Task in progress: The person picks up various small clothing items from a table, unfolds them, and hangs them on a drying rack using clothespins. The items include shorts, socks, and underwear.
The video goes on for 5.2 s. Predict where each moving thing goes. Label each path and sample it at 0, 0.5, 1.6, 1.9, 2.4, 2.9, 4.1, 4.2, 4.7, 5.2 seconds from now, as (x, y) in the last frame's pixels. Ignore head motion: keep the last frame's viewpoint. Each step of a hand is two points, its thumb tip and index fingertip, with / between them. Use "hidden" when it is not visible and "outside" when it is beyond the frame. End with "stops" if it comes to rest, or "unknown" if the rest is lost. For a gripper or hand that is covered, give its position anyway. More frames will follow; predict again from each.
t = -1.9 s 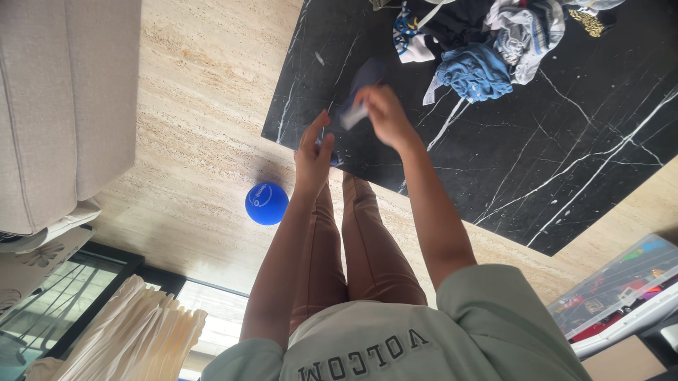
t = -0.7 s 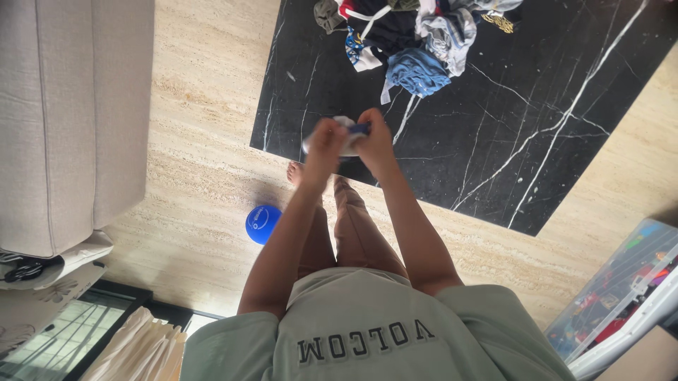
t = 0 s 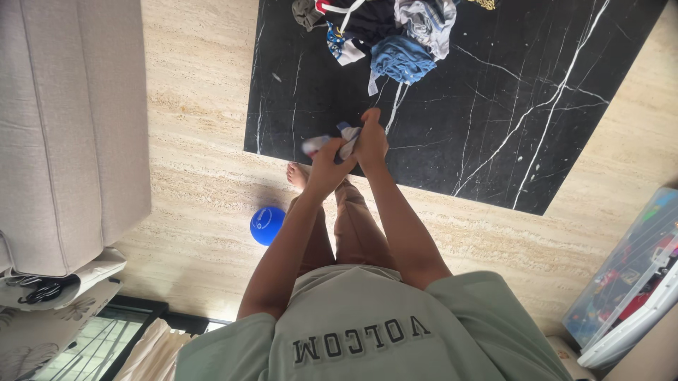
blue sock with red figure and grey cuff: (318, 146) (268, 133) (348, 145) (338, 140) (325, 173) (277, 153) (319, 133) (312, 141) (307, 134) (307, 122)
blue sock with red figure and grey cuff: (347, 138) (325, 142) (352, 139) (337, 132) (320, 160) (341, 133) (334, 133) (347, 118) (305, 123) (307, 115)
left hand: (345, 157)/(341, 142) (311, 133)/(311, 125) (347, 147)/(344, 138) (331, 134)/(327, 129) (311, 153)/(319, 149) (322, 138)/(323, 129) (324, 141)/(324, 134) (300, 129)/(297, 111) (296, 123)/(295, 93) (298, 122)/(298, 115)
right hand: (350, 138)/(364, 119) (335, 150)/(329, 140) (356, 132)/(365, 125) (349, 139)/(344, 123) (334, 157)/(317, 160) (362, 130)/(346, 138) (335, 121)/(337, 113) (347, 101)/(349, 104) (307, 109)/(307, 106) (329, 74)/(328, 76)

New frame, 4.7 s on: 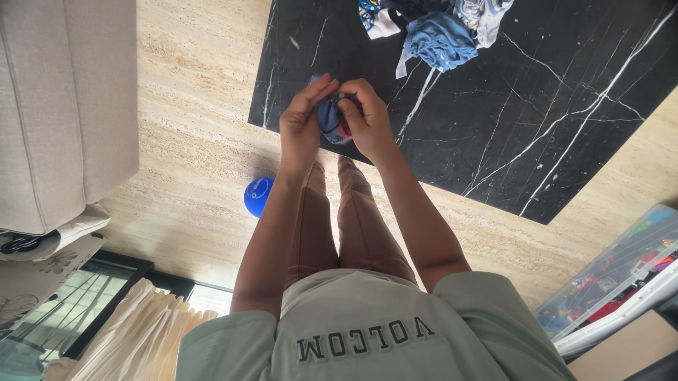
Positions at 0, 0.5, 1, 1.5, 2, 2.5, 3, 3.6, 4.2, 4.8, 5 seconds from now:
blue sock with red figure and grey cuff: (333, 127) (329, 107) (317, 130) (320, 124) (341, 121) (341, 114) (344, 118) (345, 126) (330, 117) (322, 115) (299, 140)
blue sock with red figure and grey cuff: (333, 113) (331, 99) (317, 128) (320, 121) (343, 118) (343, 111) (344, 115) (347, 124) (332, 115) (323, 110) (300, 135)
bright blue dotted sock with white cuff: (374, 18) (374, 18) (335, 63) (310, 82) (343, 82) (343, 78) (346, 85) (351, 95) (325, 87) (315, 71) (279, 93)
bright blue dotted sock with white cuff: hidden hidden hidden hidden hidden hidden hidden hidden (415, 41) (393, 55) (345, 71)
pale pink underwear: hidden hidden hidden hidden hidden (454, 68) (456, 59) (425, 56) (345, 65) stops
cream printed underwear with navy trim: hidden hidden hidden hidden hidden outside outside (347, 22) stops
olive green underwear with white trim: hidden hidden hidden hidden hidden (425, 41) (393, 40) stops
black garment with yellow stripes: hidden outside outside outside outside (430, 85) (422, 57) stops
left hand: (321, 111)/(325, 77) (320, 106)/(320, 97) (303, 122)/(312, 122) (316, 96)/(293, 78) (338, 93)/(333, 94) (335, 90)/(334, 80) (336, 96)/(342, 83) (347, 95)/(343, 93) (321, 87)/(318, 88) (304, 86)/(301, 62) (269, 104)/(268, 94)
right hand: (338, 99)/(338, 94) (359, 50)/(357, 52) (344, 89)/(346, 79) (319, 73)/(318, 64) (402, 3)/outside (436, 106)/(453, 82) (389, 11)/outside (392, 57)/(402, 49) (440, 21)/(446, 23) (411, 55)/(408, 42) (371, 69)/(345, 59)

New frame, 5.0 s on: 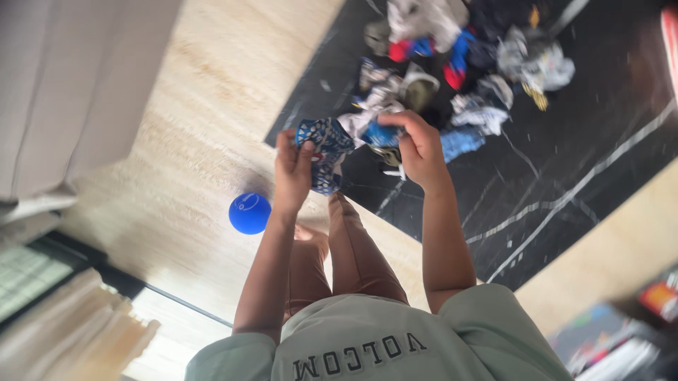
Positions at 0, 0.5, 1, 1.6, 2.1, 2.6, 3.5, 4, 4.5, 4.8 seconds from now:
blue sock with red figure and grey cuff: (325, 178) (185, 338) outside outside outside outside outside outside outside outside
blue sock with red figure and grey cuff: (327, 174) (183, 335) outside outside outside outside outside outside outside outside
bright blue dotted sock with white cuff: (321, 135) outside outside outside outside outside outside outside outside outside
bright blue dotted sock with white cuff: (381, 132) (166, 329) outside outside outside outside outside outside outside outside
left hand: (308, 142)/(309, 133) (159, 311)/(159, 299) outside outside outside outside outside outside outside outside
right hand: (404, 136)/(386, 124) (145, 313)/(131, 316) outside outside outside outside outside outside outside outside

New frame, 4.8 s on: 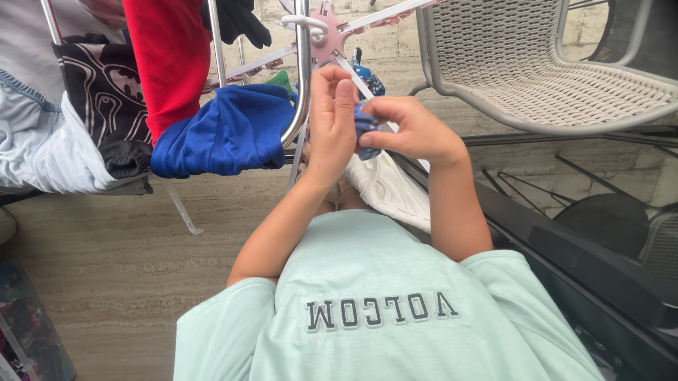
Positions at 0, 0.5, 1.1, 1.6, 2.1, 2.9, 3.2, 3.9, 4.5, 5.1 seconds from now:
blue sock with red figure and grey cuff: (366, 132) (459, 69) (366, 74) (372, 93) (374, 90) (380, 89) (350, 73) hidden hidden hidden
blue sock with red figure and grey cuff: (366, 121) (470, 47) (367, 72) (372, 90) (373, 87) (380, 86) (351, 70) hidden hidden hidden
pink and white star-shaped peg hanger: (326, 35) (326, 35) (316, 43) (317, 51) (318, 48) (320, 44) (315, 46) (315, 46) hidden hidden
left hand: (349, 81)/(354, 75) (462, 53)/(458, 36) (360, 66)/(359, 70) (365, 89)/(363, 92) (365, 85)/(363, 86) (363, 78)/(362, 76) (384, 88)/(366, 77) (220, 271)/(224, 258) outside outside
right hand: (368, 142)/(366, 125) (475, 45)/(475, 34) (354, 51)/(349, 48) (354, 62)/(350, 59) (358, 61)/(363, 57) (361, 60)/(361, 58) (366, 70)/(364, 57) (208, 296)/(212, 295) outside outside

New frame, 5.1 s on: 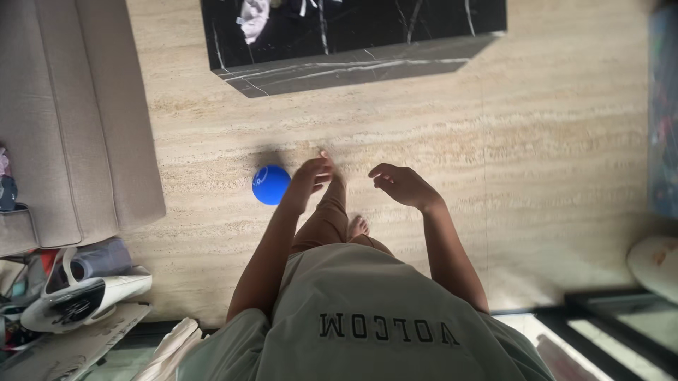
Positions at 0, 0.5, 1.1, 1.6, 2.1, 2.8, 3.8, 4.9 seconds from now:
pale pink underwear: (254, 18) (254, 18) (256, 6) (252, 10) (276, 50) (258, 44) (271, 244) outside
cream printed underwear with navy trim: outside outside outside outside outside (218, 7) (226, 273) outside
left hand: (320, 166)/(327, 164) (280, 45)/(288, 45) (274, 32)/(278, 34) (255, 33)/(266, 31) (257, 29)/(254, 42) (226, 25)/(232, 27) (230, 294)/(239, 290) outside
right hand: (377, 181)/(372, 177) (331, 53)/(328, 54) outside outside outside outside/(213, 6) (205, 279)/(207, 272) outside

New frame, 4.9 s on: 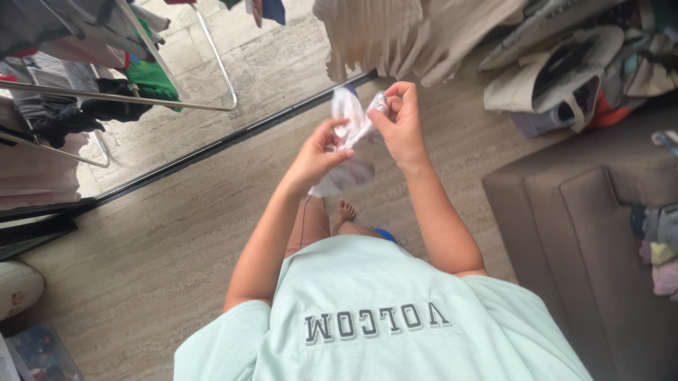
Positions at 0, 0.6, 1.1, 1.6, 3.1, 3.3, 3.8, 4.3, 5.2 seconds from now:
pale pink underwear: (339, 177) (230, 67) outside outside outside outside outside outside outside
cream printed underwear with navy trim: (355, 114) (261, 7) outside outside outside outside outside outside outside
left hand: (345, 151)/(346, 128) (239, 26)/(239, 15) outside outside outside outside outside outside outside
right hand: (371, 113)/(385, 97) (289, 7)/(293, 5) outside outside outside outside outside outside outside

